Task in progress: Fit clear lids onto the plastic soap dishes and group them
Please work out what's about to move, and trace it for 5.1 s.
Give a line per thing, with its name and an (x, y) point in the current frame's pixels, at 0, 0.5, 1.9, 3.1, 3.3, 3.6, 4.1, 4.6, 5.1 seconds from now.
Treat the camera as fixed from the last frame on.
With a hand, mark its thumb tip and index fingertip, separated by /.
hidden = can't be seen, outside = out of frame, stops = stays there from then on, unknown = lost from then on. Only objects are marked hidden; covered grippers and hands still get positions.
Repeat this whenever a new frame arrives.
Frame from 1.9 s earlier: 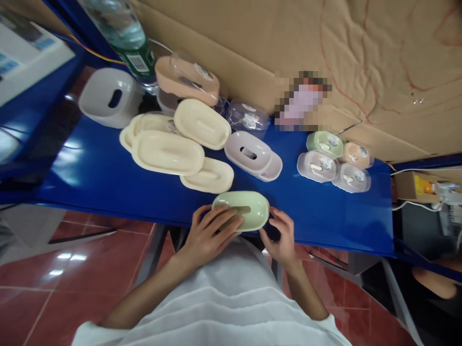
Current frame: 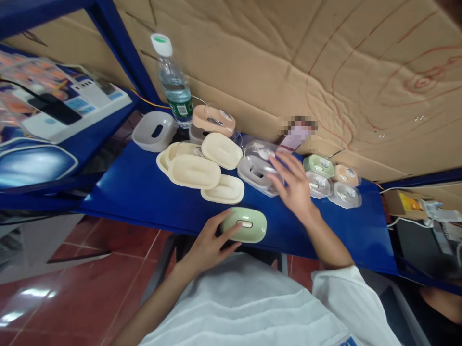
green soap dish: (244, 225) (248, 226) (256, 225) (323, 172) (331, 166) stops
clear lid with sticker: (260, 157) (247, 223) (256, 224) (325, 170) (333, 164) stops
cream oval base tray: (223, 189) (223, 189) (223, 189) (223, 189) (223, 189) (224, 190) (235, 208) (235, 220) hidden
lilac soap dish: (256, 173) (256, 173) (256, 173) (256, 173) (256, 173) (256, 173) (257, 170) (248, 212) (240, 223)
left hand: (234, 239)/(240, 225) (240, 240)/(241, 214) (244, 239)/(251, 217) (242, 231)/(251, 215) (233, 229)/(242, 215) (225, 211)/(232, 199) (224, 222)/(232, 217) (228, 227)/(230, 203) (229, 237)/(232, 227)
right hand: (268, 178)/(266, 158) (249, 244)/(245, 233) (264, 241)/(265, 230) unknown

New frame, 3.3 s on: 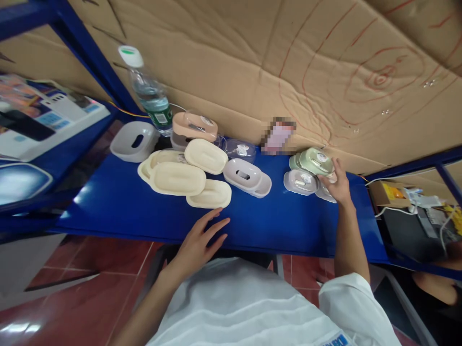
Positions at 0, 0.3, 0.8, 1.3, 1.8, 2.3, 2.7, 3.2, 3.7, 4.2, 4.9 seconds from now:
cream oval base tray: (209, 194) (211, 194) (223, 211) (223, 223) hidden hidden hidden hidden hidden hidden hidden
lilac soap dish: (242, 174) (242, 174) (241, 173) (237, 213) (229, 222) (228, 221) (230, 220) (229, 219) (231, 220) (236, 218) (293, 205)
clear lid with sticker: (240, 149) (240, 149) (240, 149) (240, 149) (240, 149) (237, 149) (244, 153) (231, 215) (231, 218) (237, 216) (297, 204)
left hand: (221, 233)/(229, 218) (212, 215)/(218, 202) (211, 227)/(220, 221) (216, 231)/(215, 207) (218, 241)/(220, 231) (219, 237)/(221, 226) (221, 237)/(222, 224) (223, 237)/(214, 205) (222, 238)/(221, 212) (226, 234)/(226, 210) (226, 227)/(227, 207)
right hand: (318, 172)/(333, 159) (283, 182)/(279, 169) (239, 185)/(238, 169) (239, 235)/(233, 225) (241, 224)/(232, 212) (240, 153)/(237, 145) (235, 158)/(237, 143) (238, 233)/(234, 210) (233, 239)/(227, 218) (238, 234)/(234, 214) (288, 224)/(304, 204)

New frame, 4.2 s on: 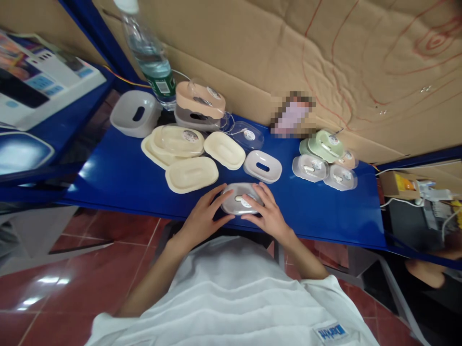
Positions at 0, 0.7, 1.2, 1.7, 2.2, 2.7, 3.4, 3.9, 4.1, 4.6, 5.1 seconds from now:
lilac soap dish: (242, 200) (303, 191) (262, 203) (261, 204) (257, 203) (258, 201) (274, 196) (310, 179) (323, 172) (354, 158) (354, 158)
clear lid with sticker: (243, 198) (306, 190) (264, 202) (262, 202) (259, 202) (259, 199) (275, 194) (312, 177) (325, 170) (356, 156) (356, 156)
left hand: (232, 215)/(232, 192) (232, 208)/(234, 189) (252, 218)/(257, 194) (250, 217)/(253, 200) (248, 216)/(250, 198) (248, 215)/(252, 196) (246, 214)/(250, 190) (245, 210)/(250, 200) (244, 209)/(250, 201) (245, 209)/(251, 200) (201, 192)/(202, 176)
right hand: (243, 216)/(240, 196) (295, 209)/(315, 191) (265, 219)/(268, 199) (264, 220)/(260, 203) (265, 218)/(261, 203) (260, 218)/(259, 200) (276, 212)/(290, 190) unknown

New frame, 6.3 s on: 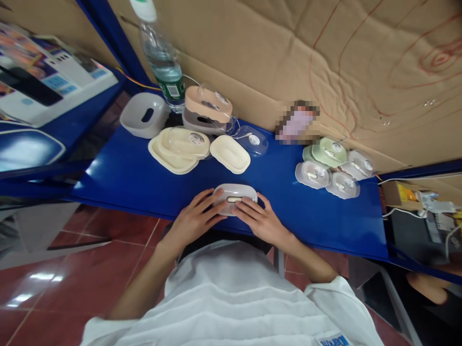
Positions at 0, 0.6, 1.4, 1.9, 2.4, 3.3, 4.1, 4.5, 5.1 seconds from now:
lilac soap dish: (236, 199) (235, 197) (233, 196) (241, 199) (324, 179) (326, 172) stops
clear lid with sticker: (252, 140) (254, 142) (234, 193) (242, 197) (327, 176) (327, 170) stops
cream oval base tray: (230, 154) (230, 154) (230, 154) (230, 154) (230, 154) (247, 170) (266, 171) (270, 166) (269, 165)
clear lid with sticker: (186, 141) (186, 141) (186, 141) (186, 141) (186, 141) (186, 141) (234, 170) (227, 178) (227, 177)
left hand: (222, 214)/(229, 204) (222, 212)/(221, 191) (223, 212)/(219, 186) (229, 212)/(228, 189) (228, 209)/(229, 189) (233, 188)/(240, 178) (230, 184)/(231, 169) (209, 185)/(212, 169) (188, 98)/(189, 84)
right hand: (248, 216)/(231, 213) (255, 151)/(257, 138) (246, 212)/(239, 198) (249, 216)/(247, 200) (313, 198)/(327, 182) (249, 196)/(246, 176) (268, 183)/(266, 176) (273, 180)/(271, 170) (271, 180)/(268, 172)

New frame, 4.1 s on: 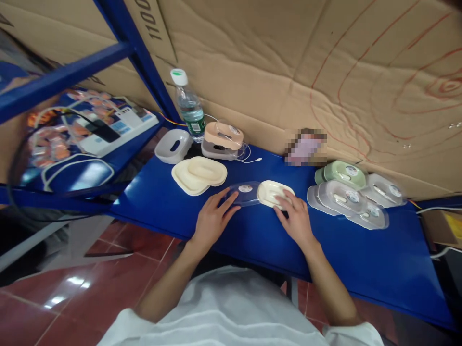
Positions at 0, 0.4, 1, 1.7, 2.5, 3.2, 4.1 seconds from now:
cream oval base tray: (275, 194) (279, 190) (279, 188) (279, 190) (254, 243) hidden hidden
clear lid with sticker: (243, 193) (236, 200) (236, 200) (236, 200) (236, 200) (236, 200) (252, 200)
peach soap dish: (224, 136) (224, 136) (225, 135) (232, 137) (242, 219) (255, 235) (236, 228)
clear lid with sticker: (229, 131) (229, 131) (229, 131) (248, 150) stops
left hand: (238, 207)/(239, 193) (218, 208)/(221, 192) (206, 133)/(208, 123) (221, 140)/(225, 136) (216, 238)/(230, 228) (235, 250)/(244, 248) (223, 244)/(220, 223)
right hand: (276, 207)/(275, 199) (282, 204)/(280, 193) (280, 203)/(278, 195) (279, 205)/(278, 196) (263, 260)/(262, 246) (272, 257)/(263, 244) (261, 218)/(256, 202)

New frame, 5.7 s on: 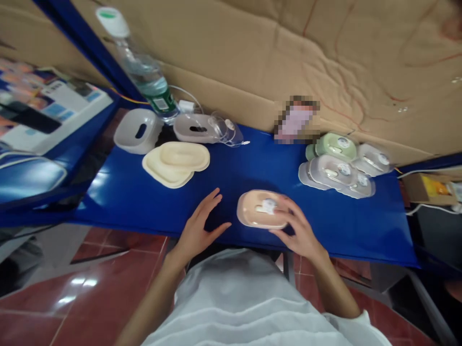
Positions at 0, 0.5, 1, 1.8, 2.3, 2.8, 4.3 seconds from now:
clear lid with sticker: (263, 207) (374, 191) (375, 182) stops
peach soap dish: (261, 210) (372, 193) (373, 184) stops
cream oval base tray: (185, 156) (185, 156) (185, 156) (229, 170) (216, 174) (216, 174) hidden
cream oval base tray: (167, 167) (167, 167) (169, 166) (180, 196) (179, 190) (178, 189) (185, 188)
grey-lilac soap dish: (196, 128) (196, 128) (196, 128) (196, 128) (194, 128) (236, 162) (266, 181)
grey-lilac soap dish: (139, 131) (139, 131) (139, 131) (139, 131) (139, 131) (139, 131) (222, 163)
left hand: (228, 222)/(223, 195) (224, 214)/(228, 205) (186, 189)/(184, 174) (195, 215)/(199, 206) (190, 209)/(192, 204) (191, 208)/(194, 204) (207, 185)/(210, 169)
right hand: (275, 228)/(276, 213) (372, 203)/(385, 199) (377, 204)/(400, 195) (236, 183)/(233, 174) (190, 140)/(186, 135) (235, 179)/(230, 170) (264, 199)/(253, 191)

